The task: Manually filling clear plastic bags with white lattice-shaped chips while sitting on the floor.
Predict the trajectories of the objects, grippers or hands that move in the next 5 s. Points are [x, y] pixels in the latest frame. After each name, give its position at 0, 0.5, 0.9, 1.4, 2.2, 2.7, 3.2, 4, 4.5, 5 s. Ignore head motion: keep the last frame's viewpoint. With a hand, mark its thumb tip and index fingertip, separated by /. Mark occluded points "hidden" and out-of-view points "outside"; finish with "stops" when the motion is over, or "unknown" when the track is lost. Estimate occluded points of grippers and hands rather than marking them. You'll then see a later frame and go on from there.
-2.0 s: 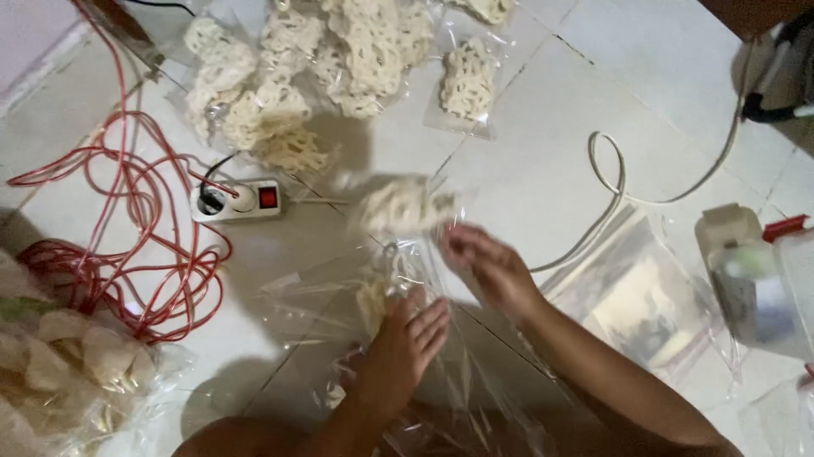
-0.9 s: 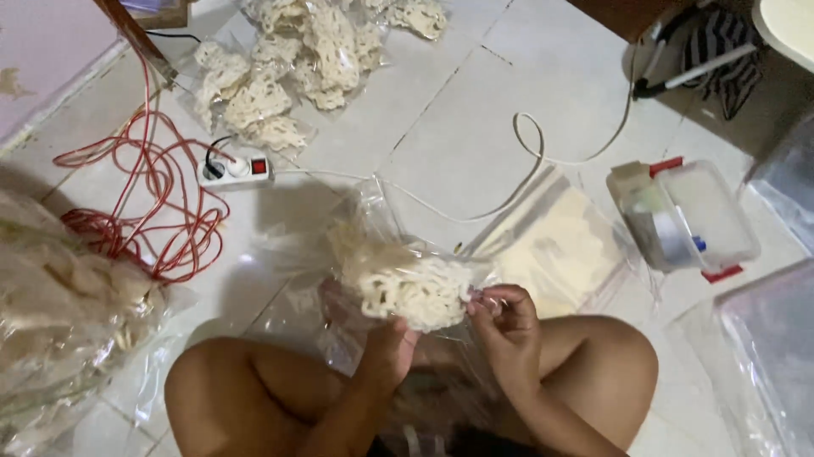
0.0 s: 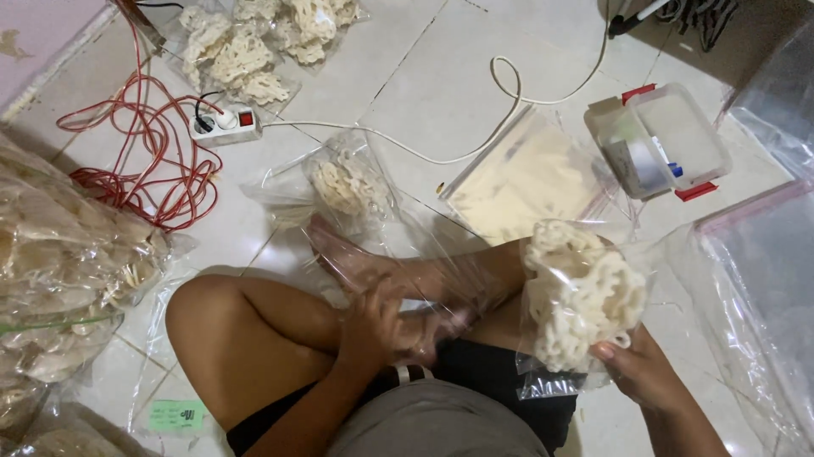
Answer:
large clear plastic bag: [375, 235] [373, 233] [366, 248] [359, 238] [355, 221] [367, 219] [375, 232] [382, 249] [388, 257] [389, 258]
small packet of white lattice chips: [579, 311] [600, 323] [491, 325] [476, 351] [438, 321] [433, 267] [361, 259] [375, 199] stops
small packet of white lattice chips: [566, 254] [571, 258] [481, 283] [464, 304] [443, 292] [429, 244] [371, 236] [357, 189] [362, 184] [362, 184]
small packet of white lattice chips: [348, 185] [348, 185] [348, 185] [348, 185] [348, 185] [348, 185] [348, 185] [348, 185] [359, 157] [363, 158]
left hand: [398, 315]/[398, 289] [421, 302]/[419, 275] [399, 280]/[405, 250] [400, 243]/[407, 213] [436, 247]/[430, 230] [407, 237]/[410, 213] [448, 285]/[452, 270] [352, 202]/[324, 169] [324, 170]/[319, 180] [320, 156]/[306, 154]
right hand: [604, 351]/[600, 302] [605, 358]/[599, 310] [495, 351]/[518, 293] [489, 370]/[502, 317] [456, 331]/[460, 278] [461, 287]/[469, 233] [402, 295]/[407, 271] [385, 199]/[386, 177] [375, 209]/[370, 183] [382, 198]/[390, 176]

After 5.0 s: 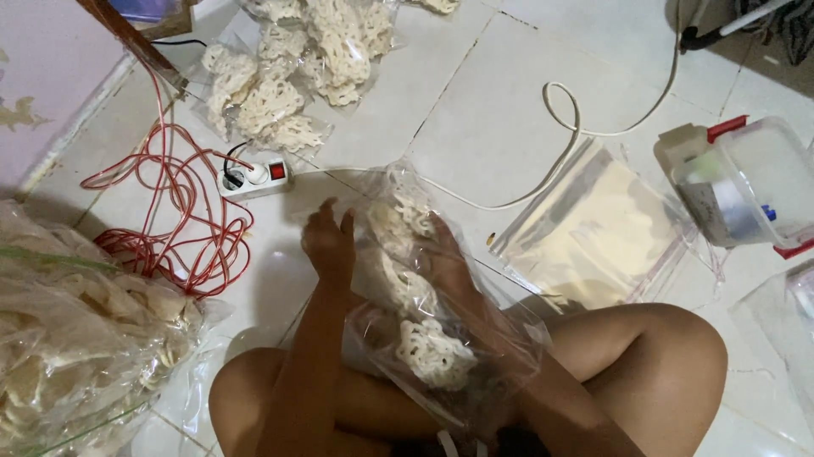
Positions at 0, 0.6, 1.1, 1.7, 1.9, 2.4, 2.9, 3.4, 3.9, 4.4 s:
large clear plastic bag: [426, 298] [439, 296] [451, 297] [449, 286] [457, 288] [458, 294] [461, 278] [465, 280] [461, 282] [467, 278]
small packet of white lattice chips: [435, 354] [435, 354] [435, 354] [435, 354] [435, 354] [445, 339] [418, 255] [427, 243] [410, 237] [413, 224]
small packet of white lattice chips: [407, 289] [407, 289] [428, 296] [431, 224] [434, 209] stops
small packet of white lattice chips: [401, 218] [431, 214] [472, 207] stops
left hand: [352, 212]/[337, 211] [394, 224]/[390, 221] [410, 229]/[396, 221] [400, 255]/[371, 247] [396, 265]/[388, 263] [391, 273]/[388, 269] [423, 289]/[385, 290] [398, 240]/[374, 242] [370, 277]/[387, 258] [384, 262]/[382, 251]
right hand: [421, 251]/[428, 224] [430, 266]/[438, 240] [441, 340]/[446, 296] [425, 262]/[424, 259] [435, 252]/[429, 243] [462, 366]/[455, 311] [420, 269]/[443, 239] [416, 296]/[446, 244] [422, 274]/[439, 245] [413, 263]/[422, 242]

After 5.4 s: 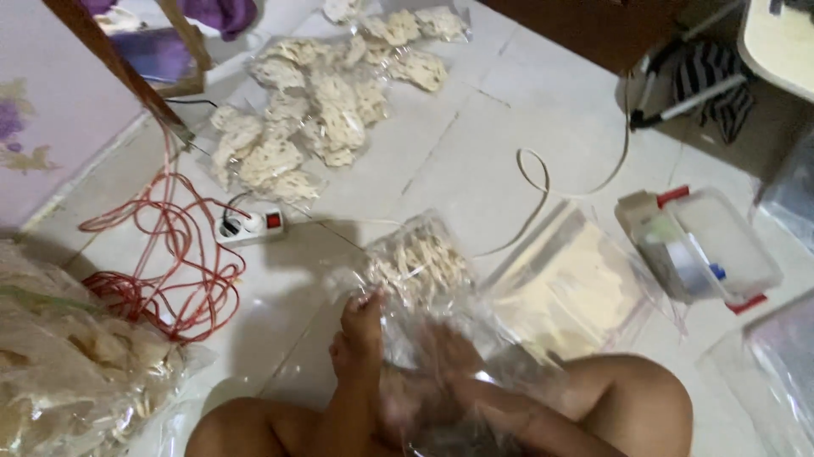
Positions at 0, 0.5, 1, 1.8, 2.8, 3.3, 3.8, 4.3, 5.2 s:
large clear plastic bag: [432, 317] [429, 320] [433, 329] [433, 323] [409, 310] stops
small packet of white lattice chips: [290, 188] [290, 188] [272, 187] [283, 199] [489, 452] [316, 366] [327, 356] [394, 435] outside
small packet of white lattice chips: [270, 160] [270, 160] [270, 160] [270, 160] [270, 160] [270, 160] [286, 176] [422, 385] [550, 406]
left hand: [378, 295]/[375, 301] [365, 304]/[368, 304] [347, 320]/[359, 303] [353, 294]/[359, 295] [364, 408]/[396, 393] [289, 369]/[312, 358] [305, 363]/[303, 340] [360, 392]/[374, 385] [440, 414]/[400, 384]
right hand: [426, 355]/[421, 324] [362, 225]/[361, 226] [304, 191]/[302, 181] [321, 201]/[314, 192] outside [269, 209]/[273, 189] [308, 178]/[307, 169] [526, 412]/[502, 371] outside/[594, 395]

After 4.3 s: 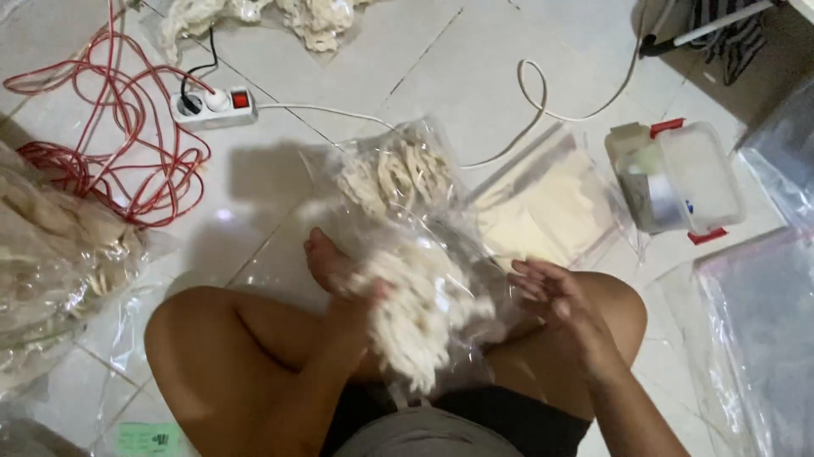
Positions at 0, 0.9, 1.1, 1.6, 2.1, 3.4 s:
large clear plastic bag: [407, 216] [407, 216] [396, 228] [392, 223] [396, 220] [405, 230]
small packet of white lattice chips: [404, 330] [570, 377] [634, 359] [554, 377] [505, 357] [441, 292]
small packet of white lattice chips: [426, 292] [546, 306] [619, 296] [488, 359] [468, 333] [433, 321]
left hand: [374, 289]/[383, 286] [456, 313]/[425, 281] [460, 349]/[484, 317] [449, 318]/[464, 298] [451, 290]/[450, 277] [427, 324]/[433, 314]
right hand: [548, 314]/[519, 280] [555, 378]/[612, 303] [614, 371]/[706, 302] [518, 408]/[522, 349] [488, 392]/[471, 354] [437, 305]/[453, 249]

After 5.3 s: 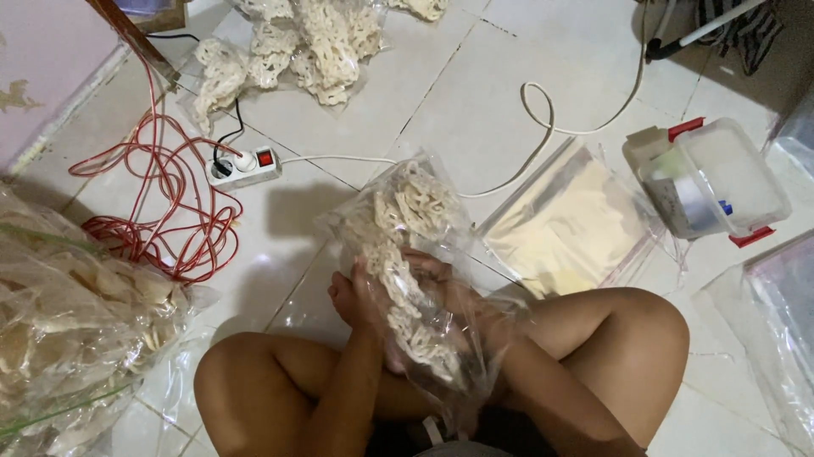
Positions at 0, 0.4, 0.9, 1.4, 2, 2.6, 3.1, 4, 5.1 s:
large clear plastic bag: [420, 286] [422, 276] [417, 274] [424, 273] [442, 280] [429, 276] [432, 264] [422, 267] [424, 267]
small packet of white lattice chips: [392, 273] [388, 265] [390, 263] [397, 259] [425, 272] [378, 244] [365, 217] [370, 214] [370, 214]
left hand: [362, 258]/[357, 277] [363, 260]/[359, 276] [368, 258]/[345, 271] [374, 259]/[346, 271] [390, 252]/[346, 260] [389, 262]/[361, 280] [391, 258]/[343, 263] [363, 235]/[345, 266] [378, 244]/[359, 260]
right hand: [413, 271]/[401, 254] [409, 261]/[390, 233] [410, 256]/[401, 250] [416, 257]/[411, 244] [447, 326]/[437, 269] [406, 276]/[400, 244] [388, 232]/[402, 212] [427, 243]/[436, 212] [432, 222]/[442, 220]

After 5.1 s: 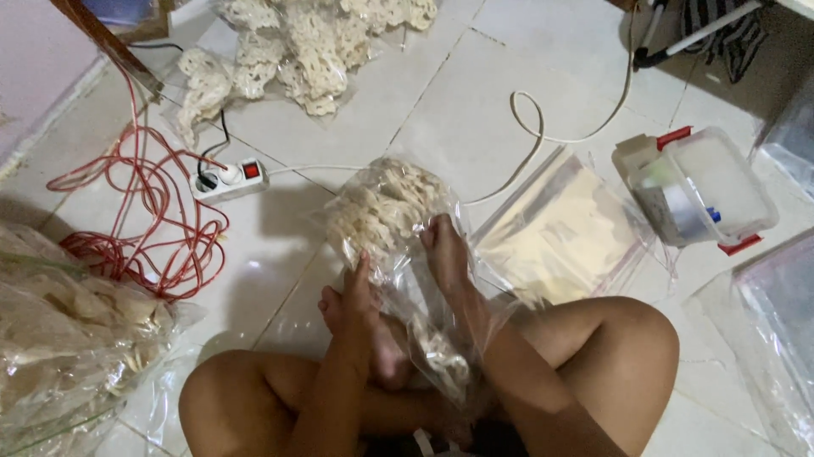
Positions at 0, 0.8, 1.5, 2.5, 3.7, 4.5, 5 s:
small packet of white lattice chips: [439, 355] [431, 345] [418, 327] [392, 307] [405, 344] [389, 295] [365, 272]
left hand: [365, 258]/[347, 273] [343, 263]/[345, 278] [352, 260]/[334, 285] [383, 288]/[347, 292] [377, 277]/[351, 288] [369, 279]/[330, 291] [365, 280]/[317, 282]
right hand: [420, 233]/[430, 230] [437, 352]/[431, 304] [420, 338]/[406, 302] [384, 263]/[381, 248] [436, 366]/[415, 322] [412, 329]/[409, 307] [388, 317]/[399, 273]

